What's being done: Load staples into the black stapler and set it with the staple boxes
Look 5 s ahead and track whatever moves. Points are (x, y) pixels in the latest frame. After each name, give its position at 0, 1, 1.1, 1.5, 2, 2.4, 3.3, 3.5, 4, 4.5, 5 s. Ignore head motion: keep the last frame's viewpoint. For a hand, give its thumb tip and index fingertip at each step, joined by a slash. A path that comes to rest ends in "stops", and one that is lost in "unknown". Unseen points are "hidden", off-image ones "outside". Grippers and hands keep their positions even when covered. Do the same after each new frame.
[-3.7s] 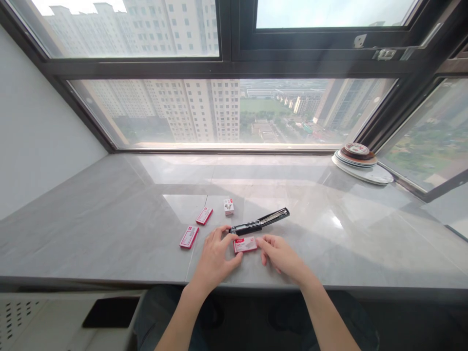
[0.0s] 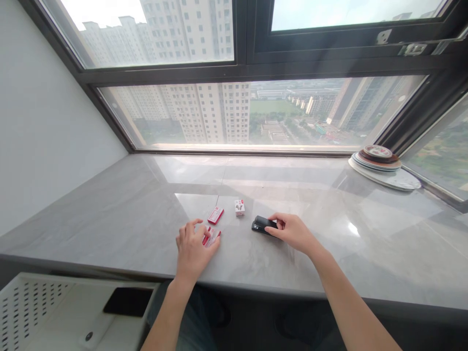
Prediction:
black stapler: (265, 226) (251, 233) (250, 234) (202, 221) (192, 213) stops
pink staple box: (212, 237) hidden hidden hidden hidden (180, 221) stops
pink staple box: (216, 215) (229, 212) (224, 211) (209, 209) (191, 207) (178, 205) stops
small white staple box: (239, 207) (239, 212) (239, 217) (195, 210) (184, 205) stops
left hand: (217, 238)/(210, 239) (242, 227)/(245, 215) (239, 233)/(243, 220) (195, 223)/(199, 212) (179, 212)/(183, 202) (215, 220)/(220, 212) (262, 244)/(257, 221) unknown

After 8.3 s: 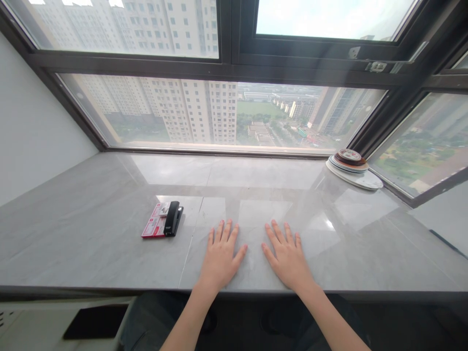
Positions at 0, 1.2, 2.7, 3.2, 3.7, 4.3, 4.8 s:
black stapler: (173, 218) (231, 222) (261, 223) stops
pink staple box: (159, 227) (159, 227) (221, 248) (257, 245) (245, 246) (254, 247) (250, 247)
left hand: (244, 246)/(241, 225) (234, 254)/(236, 240) (217, 252)/(219, 245) (246, 252)/(249, 235) (246, 254)/(249, 234) (238, 241)/(242, 237) (238, 233)/(238, 225)

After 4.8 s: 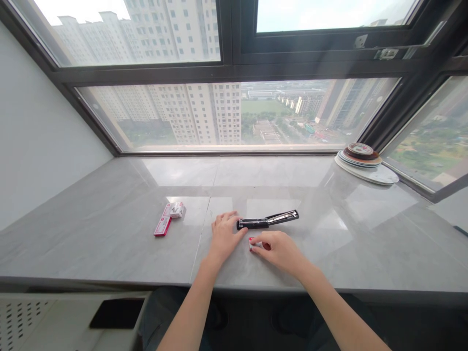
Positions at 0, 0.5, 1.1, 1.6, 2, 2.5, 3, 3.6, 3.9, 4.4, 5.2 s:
black stapler: (268, 221) (272, 227) (272, 228) (260, 229) (256, 228) (275, 228) (263, 230) stops
pink staple box: (256, 244) (261, 247) (261, 247) (261, 247) (261, 247) (238, 238) (253, 240) (252, 240) (252, 240) hidden hidden
pink staple box: (162, 226) (162, 226) (162, 226) (162, 226) (162, 226) (162, 226) (162, 226) (167, 227) (203, 235) (252, 238) (251, 239)
pink staple box: (167, 210) (167, 210) (167, 210) (167, 210) (167, 210) (167, 210) (167, 210) (167, 210) (167, 210) (167, 210) (171, 219)
left hand: (244, 230)/(244, 222) (249, 239)/(249, 232) (249, 238)/(249, 232) (249, 238)/(249, 231) (242, 238)/(247, 225) (239, 248)/(248, 225) (250, 252)/(258, 220) (177, 226)/(165, 219) (213, 242)/(206, 227) (260, 255)/(257, 234) (172, 229)/(168, 216)
right hand: (255, 246)/(252, 244) (255, 232)/(251, 229) (271, 238)/(268, 236) (266, 223)/(268, 220) (260, 229)/(258, 226) (275, 225)/(272, 223) (263, 230)/(260, 224) (264, 229)/(265, 221) (264, 229)/(264, 223) (263, 231)/(260, 227) (262, 231)/(260, 227)

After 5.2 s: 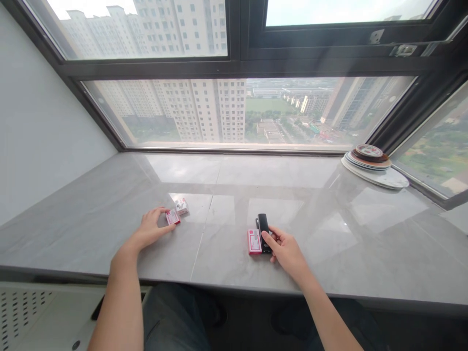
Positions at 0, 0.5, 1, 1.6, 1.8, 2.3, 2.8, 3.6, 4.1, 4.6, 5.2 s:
black stapler: (264, 233) (263, 234) (264, 236) (262, 234) (262, 234) (315, 222) (341, 220) stops
pink staple box: (173, 217) (253, 240) (253, 241) (251, 241) (253, 240) (308, 229) (333, 226) stops
small white staple box: (181, 207) (181, 207) (180, 203) (250, 222) (251, 221) (300, 211) (322, 210) stops
left hand: (173, 227)/(169, 214) (253, 253)/(257, 229) (199, 209)/(196, 208) (247, 215)/(247, 221) (247, 218)/(249, 224) (297, 212)/(291, 206) (311, 212)/(309, 208) (247, 243)/(246, 221) stops
right hand: (265, 233)/(263, 229) (265, 234)/(262, 230) (275, 245)/(277, 230) (256, 255)/(256, 235) (255, 255)/(254, 236) (311, 244)/(308, 234) (351, 238)/(355, 213) (270, 242)/(268, 223) stops

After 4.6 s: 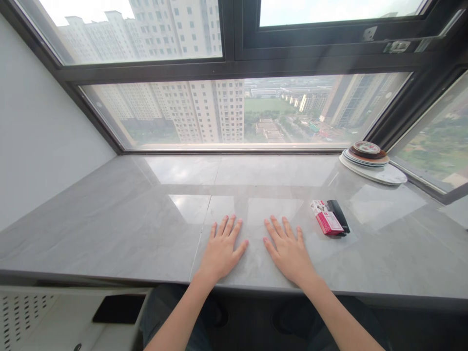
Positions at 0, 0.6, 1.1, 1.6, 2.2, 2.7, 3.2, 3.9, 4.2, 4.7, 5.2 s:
black stapler: (339, 216) (339, 216) (339, 216) (339, 216) (339, 216) (339, 216) (339, 216) (325, 218) (264, 224) (260, 228) (263, 231)
pink staple box: (331, 222) (331, 222) (331, 222) (331, 222) (331, 222) (331, 222) (331, 222) (317, 225) (253, 230) (229, 227) (205, 209)
small white staple box: (319, 207) (319, 207) (319, 207) (319, 207) (319, 207) (319, 207) (319, 207) (307, 209) (252, 213) (226, 210) (226, 210)

